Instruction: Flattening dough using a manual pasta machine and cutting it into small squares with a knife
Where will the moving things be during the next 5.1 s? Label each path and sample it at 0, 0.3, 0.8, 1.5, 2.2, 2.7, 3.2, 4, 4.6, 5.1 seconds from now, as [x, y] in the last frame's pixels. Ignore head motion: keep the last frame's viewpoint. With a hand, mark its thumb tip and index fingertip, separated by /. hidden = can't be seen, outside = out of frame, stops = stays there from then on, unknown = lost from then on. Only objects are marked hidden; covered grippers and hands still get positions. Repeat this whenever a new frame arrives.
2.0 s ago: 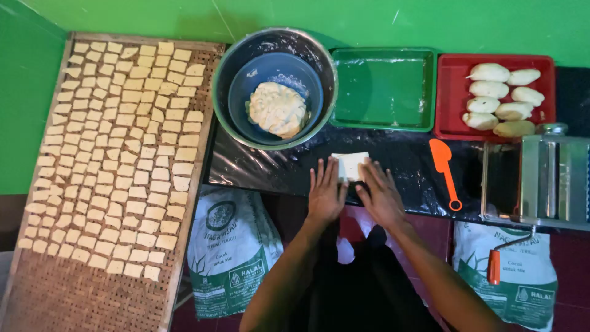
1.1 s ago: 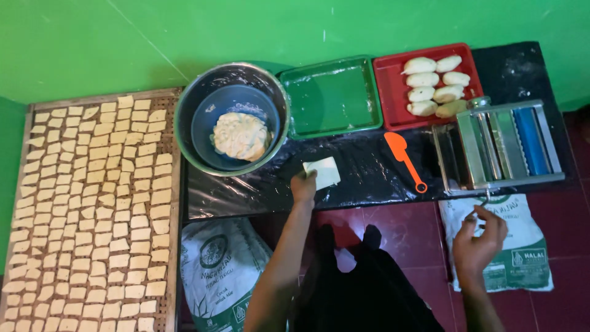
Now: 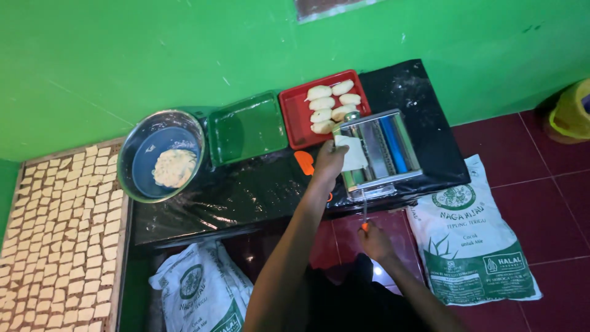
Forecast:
flat dough sheet: [350, 153] [354, 149] [359, 151] [359, 150] [360, 148] [360, 148] [364, 148] [363, 152] [365, 151] [369, 152]
crank handle with orange grip: [365, 228] [366, 226] [357, 230] [334, 238] [370, 231] [397, 229] [414, 222] [416, 219] [392, 222] [387, 224]
left hand: [352, 145]/[346, 144] [353, 143]/[345, 142] [355, 146]/[345, 141] [358, 144]/[350, 141] [355, 145]/[355, 138] [353, 147]/[355, 140] [356, 147]/[356, 141] [355, 150]/[346, 146] [356, 157]/[355, 147] [345, 149]/[353, 146]
right hand: [360, 232]/[364, 230] [361, 231]/[367, 226] [352, 230]/[355, 236] [329, 236]/[327, 246] [363, 232]/[361, 236] [386, 229]/[384, 236] [406, 221]/[406, 228] [409, 216]/[415, 218] [386, 225]/[393, 226] [383, 226]/[389, 226]

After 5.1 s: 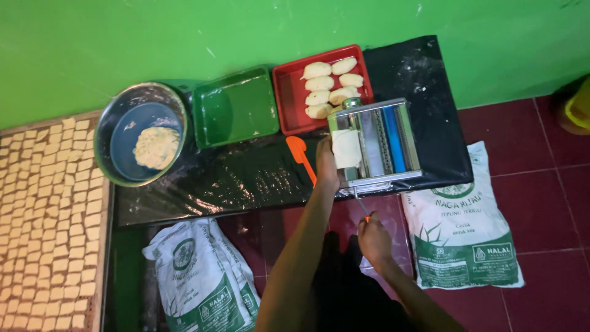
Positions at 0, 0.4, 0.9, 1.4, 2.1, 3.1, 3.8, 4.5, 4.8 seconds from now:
crank handle with orange grip: [368, 220] [363, 223] [342, 227] [329, 238] [346, 238] [381, 239] [414, 226] [396, 213] [380, 216]
left hand: [328, 141]/[336, 137] [341, 132]/[352, 135] [340, 135]/[354, 143] [331, 137]/[354, 137] [346, 152]/[358, 155] [346, 149]/[354, 149] [345, 153]/[352, 152] [347, 149]/[353, 149] [346, 147]/[353, 147]
right hand: [363, 222]/[369, 223] [357, 226]/[364, 225] [338, 227]/[338, 234] [324, 228]/[318, 234] [338, 233]/[333, 238] [374, 223]/[368, 222] [397, 218]/[407, 223] [388, 211]/[393, 216] [371, 214]/[378, 221]

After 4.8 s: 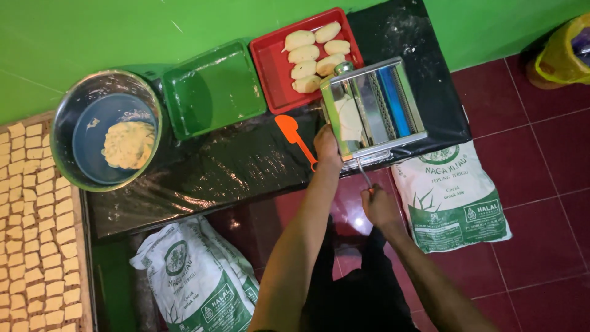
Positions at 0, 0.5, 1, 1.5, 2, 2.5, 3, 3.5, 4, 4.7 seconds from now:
flat dough sheet: [348, 119] [348, 119] [348, 119] [348, 119] [371, 117] [359, 120] stops
crank handle with orange grip: [372, 192] [343, 199] [325, 206] [339, 212] [386, 210] [374, 221] [359, 222] [348, 231] stops
left hand: [334, 124]/[342, 123] [332, 121]/[338, 120] [325, 119]/[329, 118] [330, 123]/[333, 120] [344, 125]/[342, 121] [342, 113]/[346, 117] [337, 118]/[341, 126] [341, 123]/[341, 130] [339, 127]/[341, 134] [340, 117]/[345, 137]
right hand: [364, 192]/[370, 198] [336, 200]/[336, 211] [320, 206]/[317, 215] [333, 213]/[331, 218] [373, 209]/[381, 212] [361, 217]/[365, 219] [344, 213]/[355, 211] [430, 103]/[420, 103] [421, 114]/[415, 111] [408, 144]/[424, 141]

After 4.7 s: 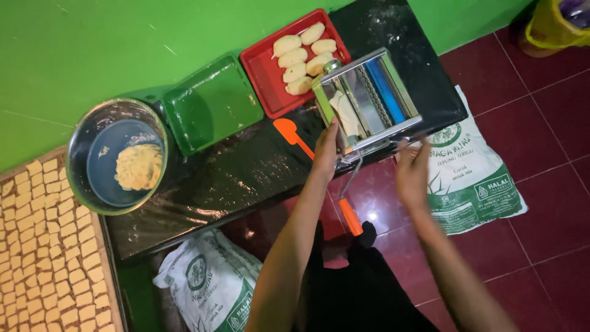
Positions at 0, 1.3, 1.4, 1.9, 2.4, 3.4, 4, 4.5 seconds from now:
flat dough sheet: [345, 113] [345, 113] [345, 113] [343, 108] [341, 110] [330, 115] stops
crank handle with orange grip: [350, 217] [373, 192] [373, 192] [377, 188] [408, 169] [419, 161] [392, 173] [374, 182]
left hand: [335, 118]/[341, 137] [331, 103]/[339, 105] [333, 109]/[336, 104] [335, 119]/[327, 113] [334, 117]/[324, 102] [325, 117]/[323, 110] [322, 119]/[323, 115] [321, 118]/[322, 114]
right hand: [401, 136]/[416, 133] [363, 194]/[367, 199] [361, 195]/[365, 199] [363, 189]/[375, 196] [399, 167]/[402, 177] [412, 162]/[419, 165] [386, 177]/[394, 179] [368, 185]/[373, 188]

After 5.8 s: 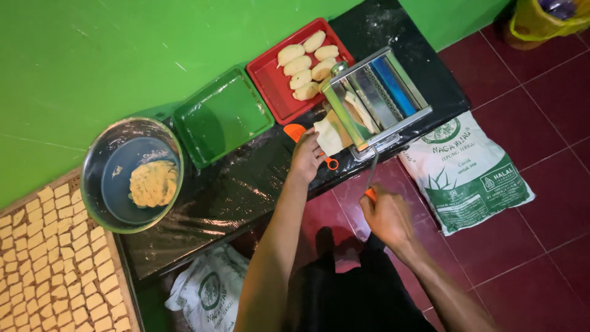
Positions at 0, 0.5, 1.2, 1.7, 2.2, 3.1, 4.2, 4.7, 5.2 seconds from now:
flat dough sheet: [332, 135] [331, 135] [331, 134] [329, 133] [334, 134] [328, 128] [350, 118] [330, 136] [327, 138]
crank handle with orange grip: [372, 196] [388, 187] [398, 185] [419, 183] [427, 180] [414, 163] [427, 160] [420, 160] [399, 174]
left hand: [317, 130]/[316, 127] [316, 132]/[314, 129] [314, 131]/[313, 129] [310, 131]/[309, 129] [323, 133]/[317, 129] [354, 116]/[342, 124] [338, 134]/[333, 112] [329, 131]/[322, 125] [315, 135]/[311, 135]
right hand: [363, 200]/[368, 195] [380, 191]/[387, 194] [387, 185]/[389, 191] [405, 170]/[408, 177] [413, 166]/[412, 173] [403, 168]/[410, 172] [415, 163]/[421, 161] [410, 161]/[416, 163] [394, 177]/[403, 179]

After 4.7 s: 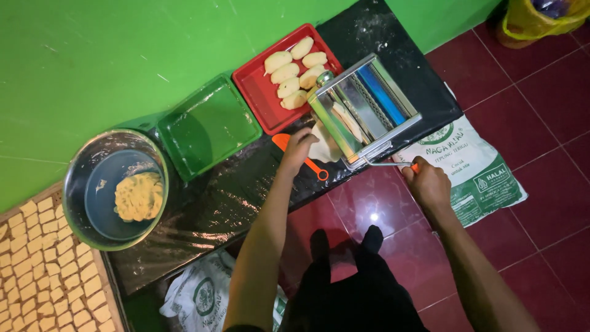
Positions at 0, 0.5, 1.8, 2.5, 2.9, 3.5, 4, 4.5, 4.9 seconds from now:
crank handle with orange grip: [415, 169] [394, 182] [354, 211] [377, 199] [401, 191] [431, 169] [410, 173] [386, 187] [360, 203]
left hand: [321, 139]/[315, 132] [307, 144]/[304, 142] [303, 144]/[302, 143] [299, 142]/[299, 142] [298, 144]/[298, 144] [294, 145]/[295, 147] [293, 145]/[294, 146] [293, 147]/[292, 143] [292, 146]/[289, 142]
right hand: [405, 170]/[412, 171] [389, 185]/[398, 186] [347, 215]/[351, 220] [368, 205]/[369, 211] [393, 198]/[394, 201] [425, 169]/[432, 168] [404, 175]/[409, 176] [380, 190]/[386, 194] [352, 206]/[357, 213]

